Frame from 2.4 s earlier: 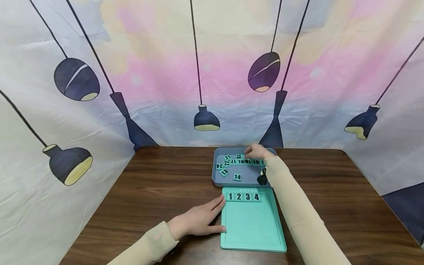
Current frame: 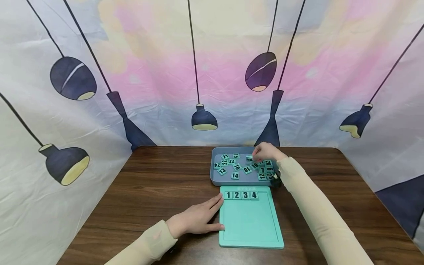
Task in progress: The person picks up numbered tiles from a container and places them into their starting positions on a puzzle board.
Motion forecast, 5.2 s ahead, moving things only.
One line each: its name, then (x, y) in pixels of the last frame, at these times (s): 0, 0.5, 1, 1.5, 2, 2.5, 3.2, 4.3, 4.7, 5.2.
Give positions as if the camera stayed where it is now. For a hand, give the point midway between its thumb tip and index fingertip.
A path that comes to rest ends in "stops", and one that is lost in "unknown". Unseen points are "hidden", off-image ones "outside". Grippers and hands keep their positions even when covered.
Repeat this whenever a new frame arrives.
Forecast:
mint green number 5 tile: (250, 158) (258, 159) (265, 177) (265, 193) (263, 194) stops
right hand: (248, 159) (258, 160) (267, 177) (265, 193) (264, 199) (263, 195) (259, 142) (252, 159) (249, 158) (248, 156)

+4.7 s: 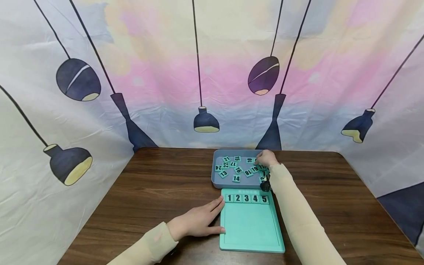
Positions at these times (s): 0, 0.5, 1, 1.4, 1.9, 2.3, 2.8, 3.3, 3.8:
mint green number 6 tile: (257, 161) (254, 160) (250, 154) (244, 164) (237, 192) (235, 209) (234, 210) (233, 210) (230, 206)
right hand: (251, 161) (249, 159) (247, 152) (241, 162) (234, 188) (230, 205) (229, 208) (229, 212) (224, 209)

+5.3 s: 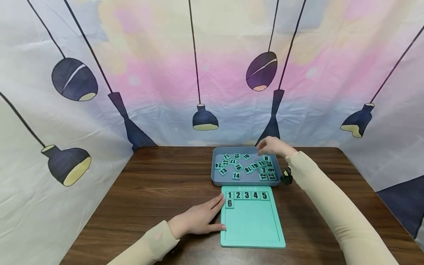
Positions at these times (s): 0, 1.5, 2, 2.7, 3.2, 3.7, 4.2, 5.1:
mint green number 7 tile: (264, 170) (263, 170) (259, 163) (246, 184) (243, 202) (243, 202) stops
right hand: (251, 153) (258, 170) (254, 160) (243, 181) (237, 198) (238, 203) (234, 205) (244, 173)

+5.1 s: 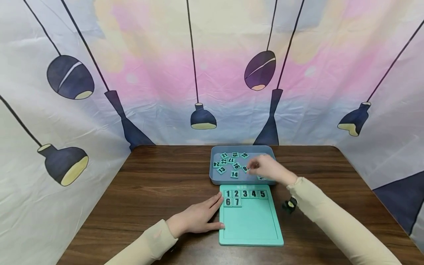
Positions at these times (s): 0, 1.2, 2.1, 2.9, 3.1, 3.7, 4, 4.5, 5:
mint green number 8 tile: hidden hidden (265, 158) (259, 165) (256, 179) (254, 203) (253, 204) (247, 202) (246, 202)
right hand: (242, 172) (256, 157) (261, 155) (255, 163) (253, 176) (250, 200) (249, 203) (242, 203) (242, 201)

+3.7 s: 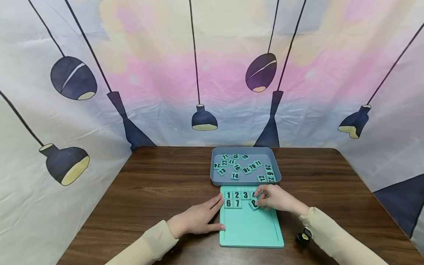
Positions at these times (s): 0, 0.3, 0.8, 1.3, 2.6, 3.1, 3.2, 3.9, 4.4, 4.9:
mint green number 9 tile: (270, 174) (270, 174) (270, 174) (270, 174) hidden hidden hidden (257, 174) (257, 169) (259, 188)
right hand: (250, 201) (249, 204) (242, 204) (242, 202) (265, 170) (264, 171) (263, 170) (251, 174) (254, 169) (257, 186)

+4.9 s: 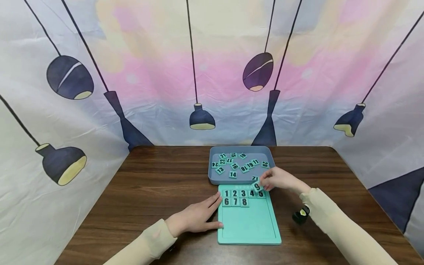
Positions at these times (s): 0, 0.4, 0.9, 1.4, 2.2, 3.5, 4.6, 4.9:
mint green number 9 tile: (257, 186) (256, 200) (254, 202) stops
right hand: (255, 184) (254, 200) (252, 201) (251, 201) (256, 182) (238, 152) (236, 158) (234, 160)

